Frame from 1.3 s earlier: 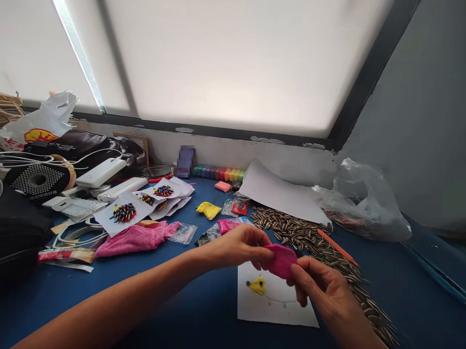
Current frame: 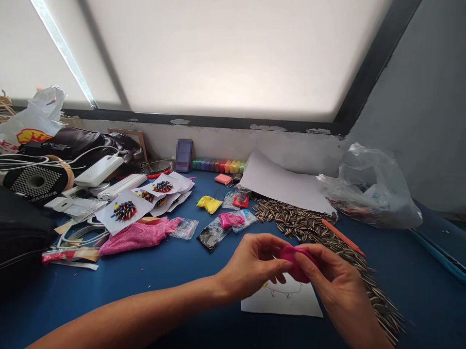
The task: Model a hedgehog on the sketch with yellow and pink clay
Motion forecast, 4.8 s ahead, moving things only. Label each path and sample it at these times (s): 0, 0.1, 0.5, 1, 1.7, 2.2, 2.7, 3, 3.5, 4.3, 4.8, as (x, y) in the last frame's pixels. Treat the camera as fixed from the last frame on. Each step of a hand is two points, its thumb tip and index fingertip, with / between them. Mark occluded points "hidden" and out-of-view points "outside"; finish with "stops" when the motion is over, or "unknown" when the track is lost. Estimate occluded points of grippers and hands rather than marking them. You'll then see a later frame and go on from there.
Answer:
left hand: (305, 265)/(297, 254) (303, 262)/(299, 249) (298, 262)/(306, 258) (300, 257)/(297, 268) (303, 257)/(291, 263) (307, 263)/(299, 262) (303, 266)/(299, 275) (303, 272)/(302, 284) (302, 263)/(296, 275) (301, 266)/(299, 262) (302, 267)/(293, 259)
right hand: (294, 251)/(291, 253) (295, 250)/(292, 253) (295, 251)/(294, 254) (294, 252)/(285, 244) (293, 252)/(288, 248) (295, 250)/(294, 257) (294, 252)/(293, 257) (290, 254)/(289, 262) (298, 250)/(287, 249) (296, 250)/(292, 254) (293, 251)/(291, 257)

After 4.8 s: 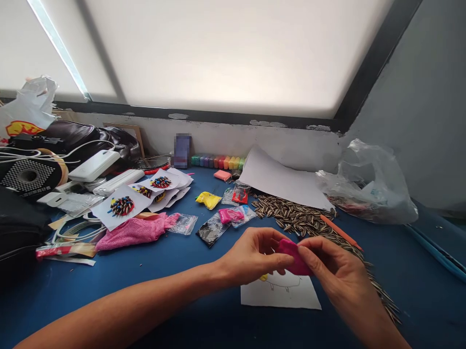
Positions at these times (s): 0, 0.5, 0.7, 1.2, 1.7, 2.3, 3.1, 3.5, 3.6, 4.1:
flattened piece of pink clay: (294, 258) (293, 262) (299, 259) (305, 260) (298, 250) (295, 269) (290, 251) (287, 255) (287, 255) (286, 261)
left hand: (304, 261)/(294, 254) (306, 266)/(293, 258) (307, 263)/(290, 259) (306, 262)/(302, 268) (291, 230)/(302, 264) (312, 276)/(304, 276) (302, 253)/(294, 252) (293, 239)/(288, 249) (293, 242)/(290, 242) (295, 245)/(289, 255)
right hand: (295, 245)/(292, 251) (295, 246)/(292, 253) (301, 242)/(298, 252) (301, 244)/(296, 249) (298, 258)/(293, 250) (293, 250)/(291, 261) (298, 247)/(295, 250) (294, 249)/(288, 246) (294, 247)/(292, 256) (293, 251)/(287, 247)

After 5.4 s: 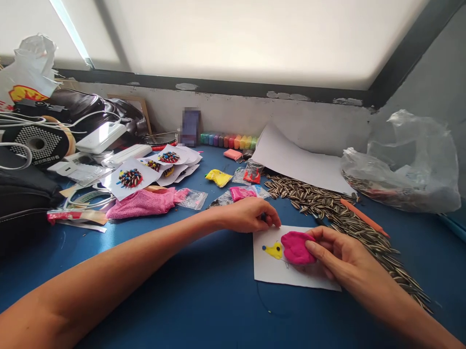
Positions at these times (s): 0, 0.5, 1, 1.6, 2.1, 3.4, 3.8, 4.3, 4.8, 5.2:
left hand: (264, 227)/(280, 230) (265, 226)/(280, 230) (264, 226)/(282, 234) (262, 226)/(283, 235) (262, 226)/(282, 235) (263, 226)/(285, 236) (262, 226)/(286, 236) (262, 227)/(286, 237) (266, 259)/(290, 235) (268, 267)/(292, 237)
right hand: (300, 238)/(299, 246) (301, 243)/(299, 251) (307, 246)/(292, 237) (304, 250)/(281, 242) (303, 249)/(277, 239) (302, 278)/(282, 252) (306, 281)/(286, 257) (304, 283)/(286, 259) (303, 282)/(287, 259) (300, 287)/(285, 264)

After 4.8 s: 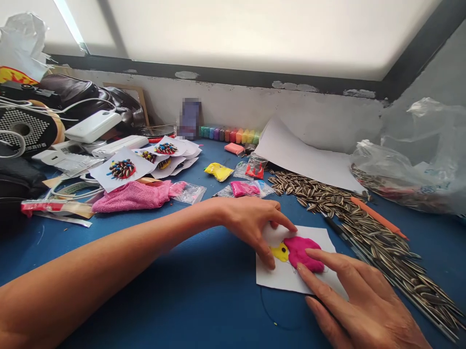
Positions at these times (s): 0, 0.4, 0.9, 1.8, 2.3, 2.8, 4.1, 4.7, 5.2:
left hand: (271, 261)/(297, 235) (274, 271)/(299, 236) (274, 273)/(300, 235) (273, 271)/(300, 236) (274, 275)/(300, 237) (275, 274)/(299, 236) (274, 271)/(300, 237) (274, 273)/(300, 236) (275, 274)/(302, 225)
right hand: (314, 289)/(296, 261) (311, 295)/(293, 267) (324, 287)/(305, 268) (308, 276)/(291, 277) (308, 271)/(293, 265) (302, 289)/(289, 267) (308, 273)/(296, 248) (303, 271)/(291, 253) (312, 246)/(295, 240)

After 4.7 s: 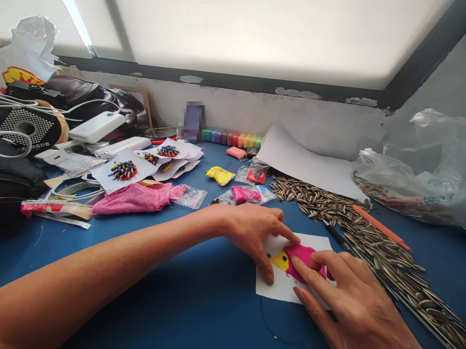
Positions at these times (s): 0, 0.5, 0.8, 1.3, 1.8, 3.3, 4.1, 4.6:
left hand: (275, 282)/(301, 244) (276, 283)/(303, 233) (276, 285)/(299, 236) (277, 284)/(293, 240) (276, 283)/(295, 240) (280, 287)/(300, 242) stops
right hand: (304, 282)/(292, 262) (313, 256)/(296, 248) (313, 260)/(289, 246) (312, 261)/(284, 250) (314, 259)/(286, 249) (321, 261)/(294, 247) (342, 271)/(309, 255) (353, 284)/(316, 258)

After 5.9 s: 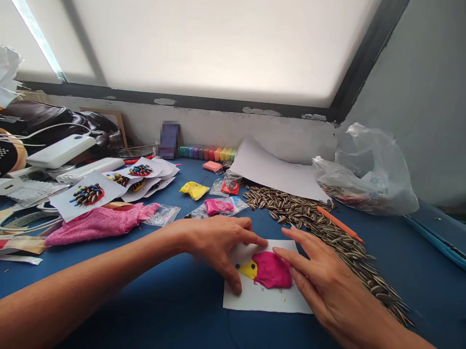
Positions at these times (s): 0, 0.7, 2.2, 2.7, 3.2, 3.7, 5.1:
left hand: (245, 299)/(270, 246) (245, 296)/(271, 246) (245, 295)/(271, 246) (244, 294)/(270, 245) (244, 295)/(270, 245) (247, 299)/(270, 249) (267, 317)/(286, 248)
right hand: (296, 266)/(272, 254) (300, 265)/(278, 255) (297, 264)/(295, 276) (295, 266)/(295, 279) (300, 271)/(291, 281) (311, 273)/(287, 266) (316, 294)/(300, 296)

